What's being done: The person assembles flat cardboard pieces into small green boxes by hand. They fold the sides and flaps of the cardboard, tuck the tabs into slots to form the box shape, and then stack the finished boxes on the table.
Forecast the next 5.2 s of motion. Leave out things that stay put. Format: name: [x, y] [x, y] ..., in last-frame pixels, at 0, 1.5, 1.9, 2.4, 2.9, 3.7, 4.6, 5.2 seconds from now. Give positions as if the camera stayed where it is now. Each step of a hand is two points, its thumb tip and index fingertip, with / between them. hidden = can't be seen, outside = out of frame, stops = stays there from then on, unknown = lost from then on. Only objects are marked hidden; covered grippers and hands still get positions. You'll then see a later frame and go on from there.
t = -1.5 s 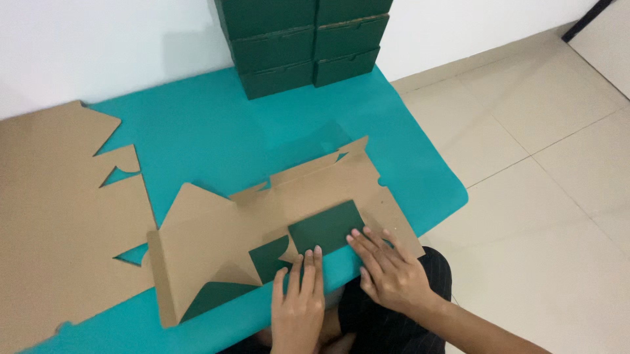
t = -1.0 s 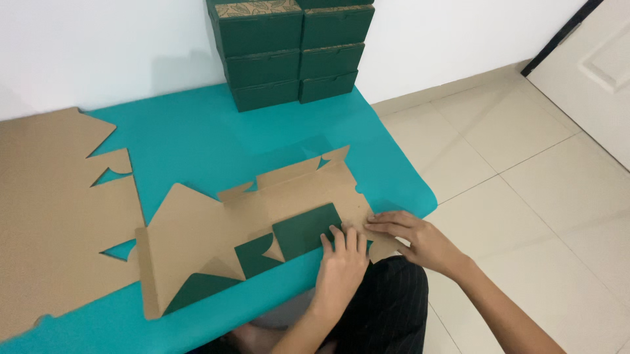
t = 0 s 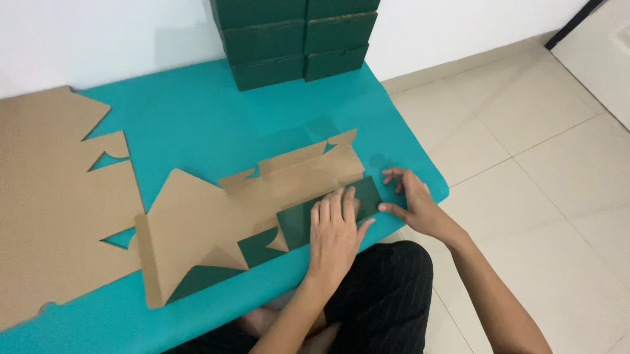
green and brown cardboard box blank: [268, 205] [284, 211] [280, 193] [278, 217] [297, 223] [241, 228] [232, 188] [234, 185]
left hand: [372, 221]/[351, 189] [316, 333]/[298, 284] [177, 185]/[171, 168] [317, 343]/[285, 310] [249, 275]/[242, 262] [264, 267]/[242, 236] [267, 342]/[217, 231] [213, 296]/[221, 231]
right hand: [380, 207]/[385, 174] [366, 242]/[341, 220] [369, 218]/[360, 227] [338, 272]/[322, 265] [320, 243]/[340, 212] [260, 276]/[250, 244] [296, 305]/[250, 222] [327, 265]/[258, 221]

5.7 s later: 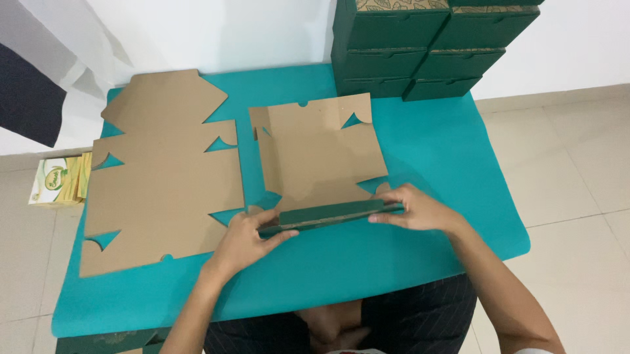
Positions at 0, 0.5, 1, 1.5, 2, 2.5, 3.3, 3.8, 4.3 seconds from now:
green and brown cardboard box blank: [320, 177] [317, 165] [312, 162] [310, 162] [311, 167] [311, 165] [337, 234] [367, 213] [374, 213]
left hand: [292, 233]/[284, 220] [286, 204]/[256, 192] [291, 201]/[302, 178] [307, 196]/[300, 169] [285, 200]/[277, 171] [273, 195]/[257, 173] [289, 288]/[315, 270] [282, 272]/[287, 259] [302, 281]/[305, 271]
right hand: [371, 220]/[365, 214] [362, 195]/[382, 179] [348, 186]/[372, 162] [315, 179]/[309, 153] [355, 176]/[354, 152] [387, 172]/[393, 145] [439, 232]/[438, 232] [470, 172]/[456, 171] [377, 287]/[370, 270]

